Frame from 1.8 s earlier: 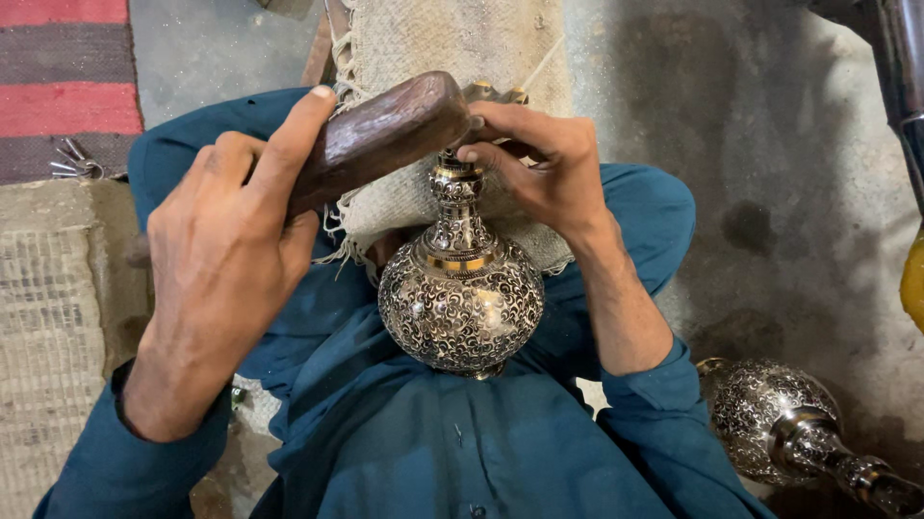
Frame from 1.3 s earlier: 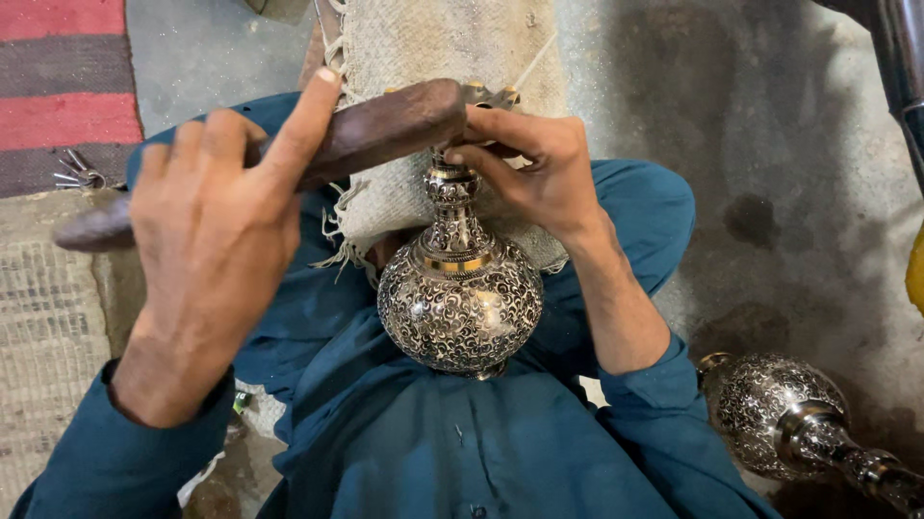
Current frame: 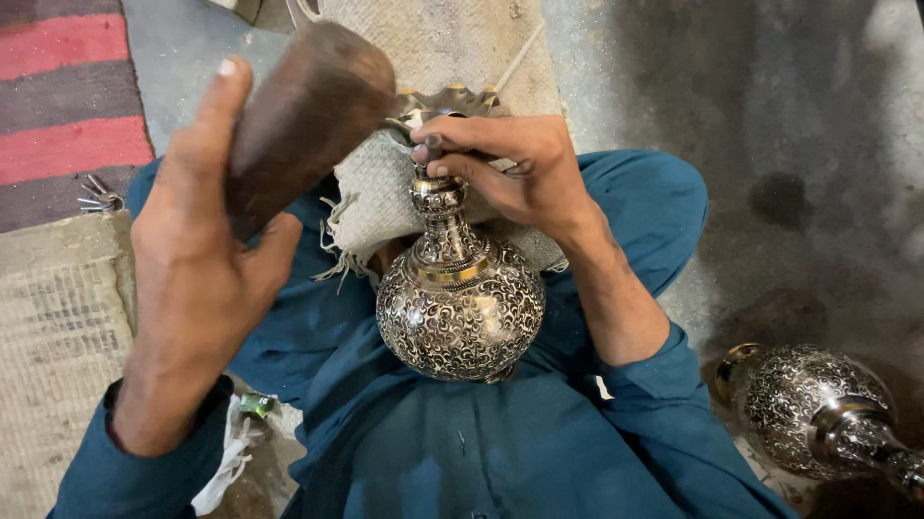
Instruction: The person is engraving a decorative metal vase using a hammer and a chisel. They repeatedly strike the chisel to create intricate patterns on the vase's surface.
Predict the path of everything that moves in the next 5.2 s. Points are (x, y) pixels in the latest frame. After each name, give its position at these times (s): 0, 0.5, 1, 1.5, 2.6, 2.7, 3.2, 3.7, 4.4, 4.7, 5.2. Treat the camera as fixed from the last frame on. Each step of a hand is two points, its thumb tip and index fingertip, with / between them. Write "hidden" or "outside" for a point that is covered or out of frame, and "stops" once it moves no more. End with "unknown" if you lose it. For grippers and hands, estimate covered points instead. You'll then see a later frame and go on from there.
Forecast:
dark wooden mallet stick: (282, 159) (289, 157) (287, 157) (277, 138) (268, 154) (272, 137) (285, 156) (258, 148) (346, 315) (353, 299) (269, 294)
small metal chisel: (433, 148) (426, 145) (428, 150) (431, 154) (439, 153) (440, 153) (449, 153) (458, 152) (574, 286) (525, 276) (390, 126)
left hand: (283, 202)/(243, 88) (280, 199)/(280, 120) (275, 189)/(274, 78) (251, 178)/(295, 89) (255, 167)/(302, 84) (270, 160)/(284, 57) (265, 172)/(294, 84) (273, 197)/(230, 78) (362, 337)/(360, 272) (368, 314)/(369, 255) (309, 319)/(264, 281)
right hand: (441, 162)/(424, 129) (439, 165)/(430, 127) (443, 167)/(432, 131) (446, 168)/(430, 131) (448, 170)/(443, 134) (452, 171)/(441, 134) (453, 171)/(445, 132) (474, 162)/(467, 133) (563, 284)/(570, 268) (509, 278)/(515, 256) (398, 147)/(380, 99)

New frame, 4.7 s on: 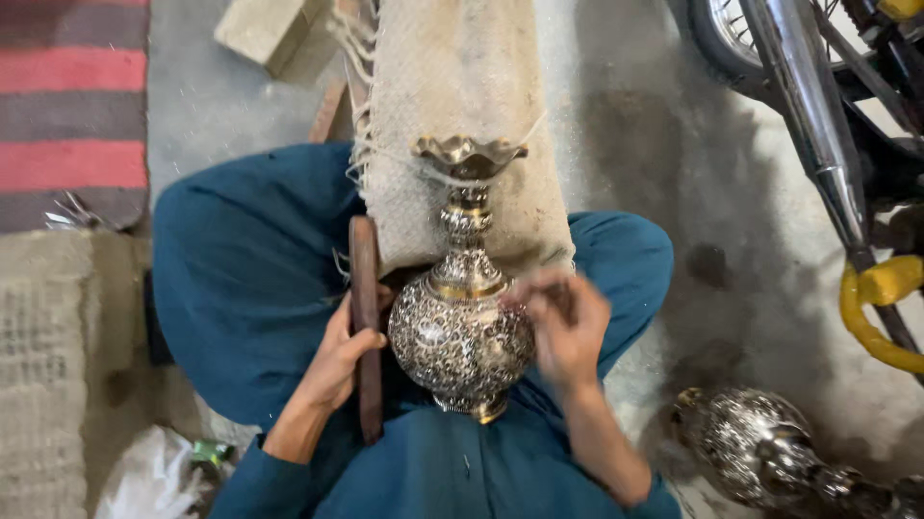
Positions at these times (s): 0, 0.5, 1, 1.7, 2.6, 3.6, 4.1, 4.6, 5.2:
dark wooden mallet stick: (367, 324) (295, 311) (326, 273) (331, 188) (331, 168) (306, 181) (316, 173) (338, 169) (335, 176)
small metal chisel: (546, 296) (452, 167) (451, 167) (450, 165) (452, 165) hidden hidden hidden hidden
left hand: (381, 339)/(384, 285) (331, 337)/(292, 298) (332, 308)/(305, 239) (321, 235)/(310, 134) (320, 218)/(303, 115) (312, 198)/(326, 113) (319, 191)/(336, 104) (318, 170)/(361, 110) (319, 181)/(366, 114)
right hand: (532, 297)/(537, 280) (453, 185)/(451, 146) (453, 183)/(450, 148) (449, 181)/(447, 145) (456, 180)/(451, 145) (463, 187)/(460, 152) (467, 186)/(467, 152) (465, 191)/(471, 157) (472, 192)/(477, 157)

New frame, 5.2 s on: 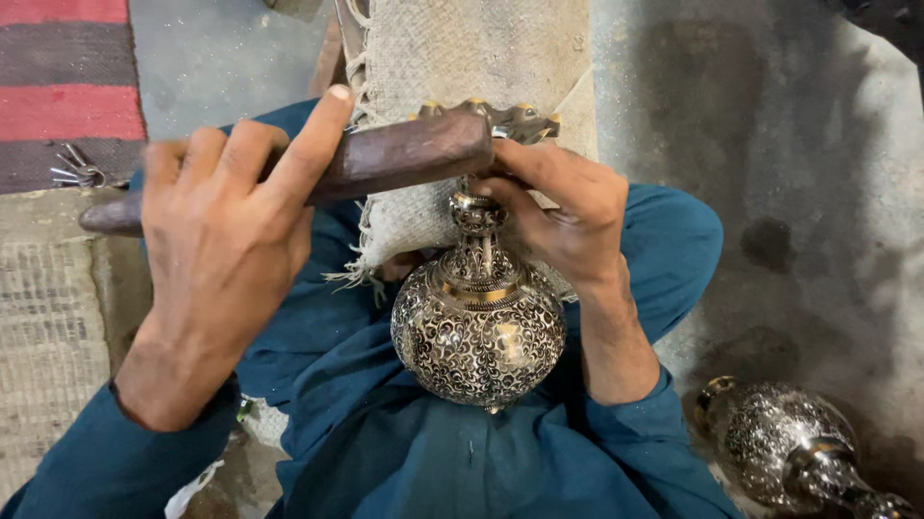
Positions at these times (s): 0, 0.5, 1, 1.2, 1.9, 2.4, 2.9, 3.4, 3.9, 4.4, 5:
dark wooden mallet stick: (303, 173) (303, 172) (320, 174) (324, 175) (317, 226) (357, 207) (375, 187) (336, 147) (353, 166) (348, 168) (368, 164)
small metal chisel: hidden hidden (500, 172) (567, 170) (505, 169) (502, 168) (502, 170) (496, 172) (503, 176) (498, 177) (507, 177)
left hand: (289, 174)/(335, 94) (290, 175)/(345, 94) (307, 182)/(343, 94) (333, 220)/(296, 110) (333, 277)/(297, 205) (321, 255)/(337, 140) (343, 235)/(355, 105) (325, 208)/(339, 80) (333, 225)/(336, 98) (328, 201)/(373, 102) (336, 215)/(379, 105)
right hand: (485, 182)/(490, 143) (489, 182)/(495, 147) (498, 187)/(507, 156) (556, 184)/(570, 160) (500, 176)/(506, 145) (496, 181)/(505, 147) (499, 183)/(510, 154) (498, 185)/(504, 152) (503, 183)/(505, 155) (501, 187)/(507, 153) (513, 186)/(512, 157)

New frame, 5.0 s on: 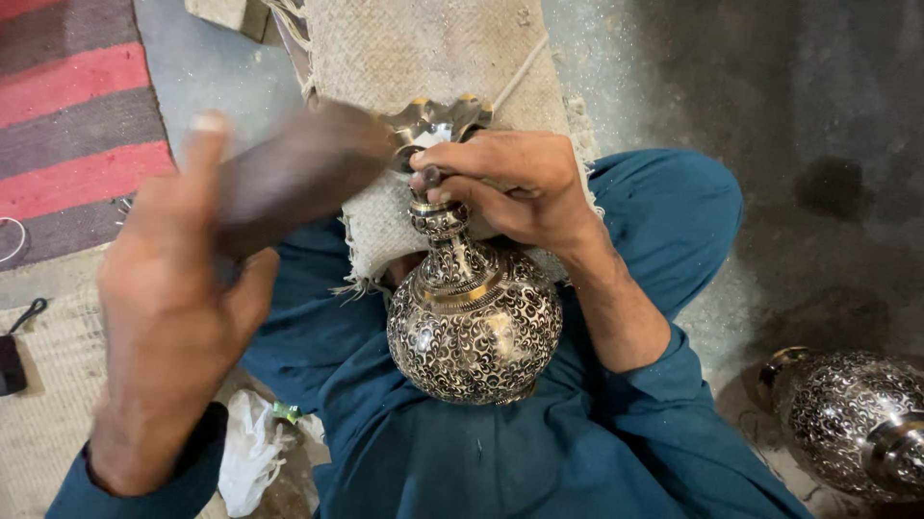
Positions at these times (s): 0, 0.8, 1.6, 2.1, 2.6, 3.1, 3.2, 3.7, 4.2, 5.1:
dark wooden mallet stick: (267, 195) (258, 214) (271, 204) (237, 202) (329, 335) (361, 313) (349, 314) (286, 299) (263, 271) (184, 245)
small metal chisel: (432, 177) hidden (452, 170) (502, 146) (578, 233) (537, 313) (512, 261) (351, 183) (355, 173) (363, 172)
left hand: (260, 246)/(245, 139) (253, 226)/(255, 136) (267, 207)/(265, 118) (250, 242)/(187, 157) (355, 374)/(346, 303) (376, 338)/(380, 278) (368, 336)/(364, 283) (311, 337)/(276, 291) (273, 314)/(224, 261) (206, 238)/(152, 176)
right hand: (445, 184)/(427, 157) (455, 180)/(441, 150) (454, 189)/(449, 155) (498, 162)/(505, 127) (595, 225)/(610, 202) (520, 321)/(531, 293) (499, 263)/(502, 243) (363, 196)/(333, 162) (365, 185)/(342, 154) (372, 180)/(346, 137)

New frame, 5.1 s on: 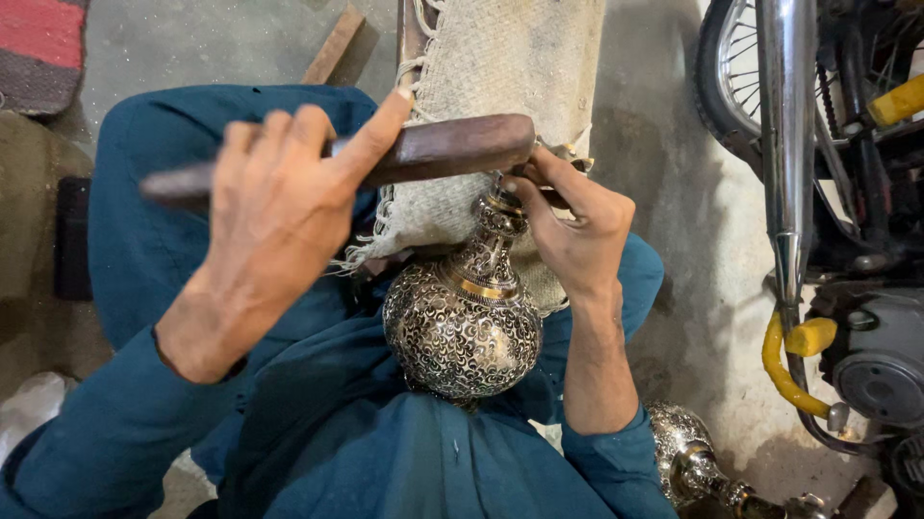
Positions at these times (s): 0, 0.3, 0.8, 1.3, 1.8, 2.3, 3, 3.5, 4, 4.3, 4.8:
dark wooden mallet stick: (346, 161) (357, 154) (361, 163) (374, 157) (391, 150) (429, 143) (471, 145) (452, 154) (468, 160) (484, 149) (462, 142)
small metal chisel: (520, 169) (519, 161) (525, 171) (527, 171) (529, 172) (536, 177) (548, 180) (551, 182) (554, 185) stops
left hand: (346, 163)/(398, 92) (348, 185)/(386, 85) (355, 171)/(411, 87) (364, 174)/(420, 88) (376, 170)/(423, 82) (389, 186)/(462, 106) (435, 187)/(508, 96) (411, 149)/(505, 93) (439, 162)/(531, 98) (445, 177)/(516, 91) (420, 167)/(525, 86)
right hand: (516, 177)/(531, 139) (519, 178)/(527, 142) (519, 180)/(535, 145) (522, 184)/(534, 148) (528, 185)/(539, 156) (535, 189)/(545, 160) (537, 194)/(555, 166) (542, 197)/(558, 170) (546, 196)/(564, 168) (550, 194)/(562, 172) (553, 197)/(563, 173)

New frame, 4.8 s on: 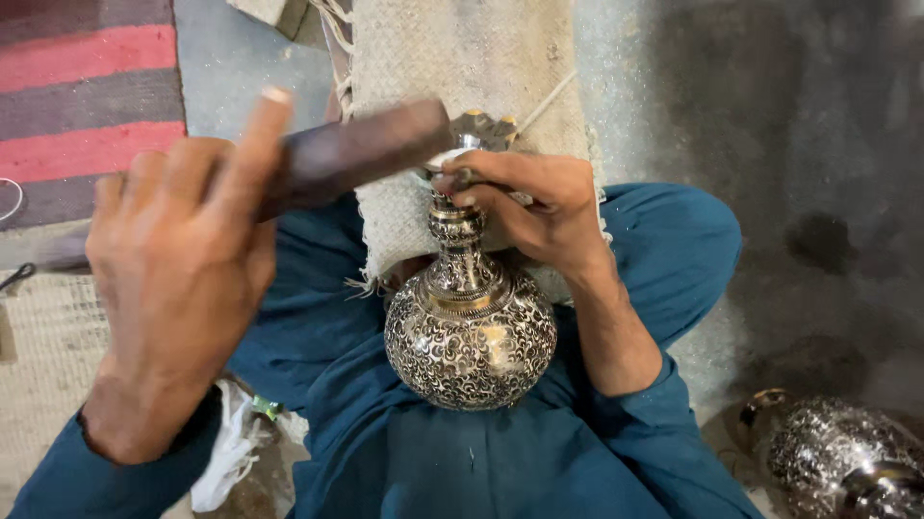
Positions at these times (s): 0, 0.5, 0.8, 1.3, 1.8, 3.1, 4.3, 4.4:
dark wooden mallet stick: (267, 180) (262, 193) (285, 191) (299, 196) (297, 190) (301, 189) (315, 332) (319, 361)
small metal chisel: (461, 179) hidden hidden hidden hidden hidden (588, 246) (579, 260)
left hand: (266, 210)/(276, 105) (258, 218)/(283, 130) (289, 203)/(293, 115) (275, 221)/(305, 118) (277, 207)/(313, 120) (286, 204)/(333, 114) (354, 385)/(345, 300) (352, 413)/(345, 334)
right hand: (463, 189)/(453, 160) (464, 197)/(463, 160) (465, 198)/(459, 161) (473, 195)/(462, 162) (472, 198)/(466, 164) (480, 202)/(480, 165) (597, 248)/(601, 228) (595, 257)/(602, 239)

